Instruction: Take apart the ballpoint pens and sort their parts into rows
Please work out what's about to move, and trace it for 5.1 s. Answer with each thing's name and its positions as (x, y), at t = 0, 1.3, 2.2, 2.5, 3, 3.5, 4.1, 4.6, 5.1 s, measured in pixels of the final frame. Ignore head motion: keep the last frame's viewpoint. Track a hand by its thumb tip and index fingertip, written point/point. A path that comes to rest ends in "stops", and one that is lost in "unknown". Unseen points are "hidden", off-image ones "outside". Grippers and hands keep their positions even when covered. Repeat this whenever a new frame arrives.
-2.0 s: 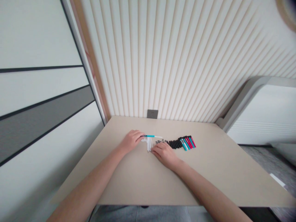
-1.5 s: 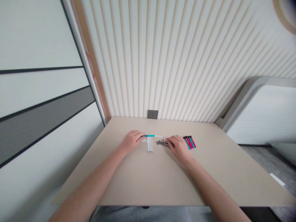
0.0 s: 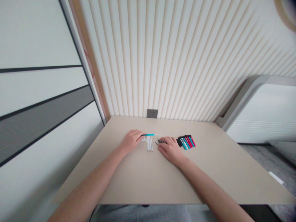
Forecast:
turquoise and black ballpoint pen: (149, 134) (150, 137) (153, 139) (151, 138) (151, 138) (151, 139) (152, 139) (152, 139) (155, 142)
black pen grip: hidden hidden hidden hidden hidden (173, 140) (170, 140) (170, 140) (165, 143)
left hand: (144, 137)/(146, 135) (146, 139)/(147, 137) (147, 142)/(149, 139) (146, 140)/(148, 138) (146, 140)/(148, 138) (146, 140)/(148, 138) (146, 141)/(148, 139) (146, 141)/(148, 138) (150, 144)/(151, 142)
right hand: (160, 148)/(159, 148) (168, 140)/(165, 141) (171, 138)/(168, 135) (174, 140)/(172, 139) (172, 142)/(171, 140) (172, 141)/(170, 139) (170, 143)/(166, 140) (170, 143)/(166, 140) (165, 145)/(162, 141)

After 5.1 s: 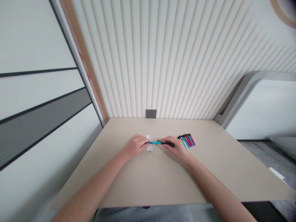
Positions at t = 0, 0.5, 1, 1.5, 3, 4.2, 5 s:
black pen grip: (165, 143) (164, 144) (162, 142) (161, 142) (163, 140) (161, 139) (161, 138)
left hand: (149, 145)/(151, 143) (150, 146)/(151, 144) (149, 144)/(149, 142) (148, 143)/(148, 141) (147, 143)/(148, 140) (145, 140)/(145, 138) (145, 139)/(145, 138)
right hand: (164, 145)/(162, 141) (163, 145)/(161, 140) (165, 142)/(163, 146) (166, 141)/(165, 145) (166, 143)/(165, 140) (168, 141)/(166, 141) (170, 137)/(170, 139)

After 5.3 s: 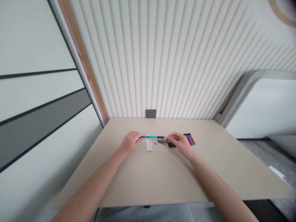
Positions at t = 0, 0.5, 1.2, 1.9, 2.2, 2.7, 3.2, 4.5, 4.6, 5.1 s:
right hand: (169, 138)/(168, 138) (168, 139)/(166, 136) (167, 139)/(165, 139) (166, 141)/(165, 141) (167, 139)/(168, 146) (165, 143)/(163, 139) (167, 140)/(166, 140) stops

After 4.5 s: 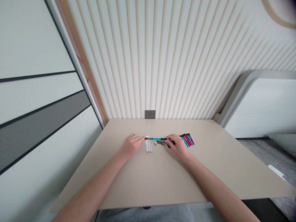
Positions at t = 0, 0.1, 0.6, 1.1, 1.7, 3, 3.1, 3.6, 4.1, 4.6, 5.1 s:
turquoise and black ballpoint pen: (156, 139) (157, 137) (156, 138) (155, 137) (173, 126) (207, 122) stops
black pen grip: (164, 139) (164, 138) (164, 139) (163, 139) (178, 128) hidden hidden (209, 126) stops
right hand: (167, 140)/(165, 140) (167, 140)/(166, 139) (166, 141)/(165, 140) (164, 142)/(162, 141) (180, 130)/(177, 129) (210, 126)/(210, 127) (210, 126)/(210, 127) (191, 125)/(188, 123) (181, 134)/(178, 133) (179, 137)/(177, 136) (179, 137)/(177, 136)

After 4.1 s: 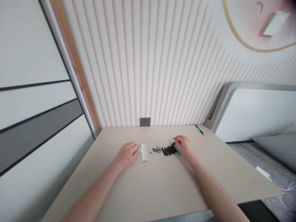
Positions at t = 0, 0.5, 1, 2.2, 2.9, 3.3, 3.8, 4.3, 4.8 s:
turquoise pen barrel: (178, 150) (178, 146) (178, 145) (151, 157) (146, 171) (146, 156) (150, 154) (145, 148) (144, 149)
left hand: (139, 149)/(141, 149) (140, 150)/(142, 149) (140, 150)/(142, 149) (145, 156)/(149, 150) (146, 162)/(152, 159) (145, 156)/(145, 154) (145, 156)/(143, 154) (140, 150)/(139, 149) (140, 150)/(140, 149)
right hand: (176, 141)/(173, 140) (175, 144)/(173, 143) (175, 144)/(172, 143) (158, 151)/(156, 149) (152, 161)/(149, 154) (153, 156)/(149, 155) (154, 156)/(151, 155) (154, 156)/(154, 155) (156, 153)/(156, 155)

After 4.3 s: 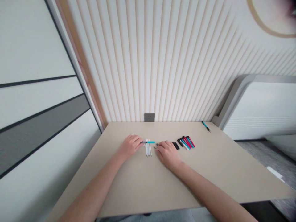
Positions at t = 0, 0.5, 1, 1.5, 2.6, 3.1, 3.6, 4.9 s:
right hand: (158, 150)/(157, 150) (160, 147)/(160, 150) (160, 147)/(159, 148) (160, 147)/(156, 145) (158, 153)/(156, 153) (161, 151)/(162, 154) (163, 149)/(163, 152) (161, 149)/(160, 150)

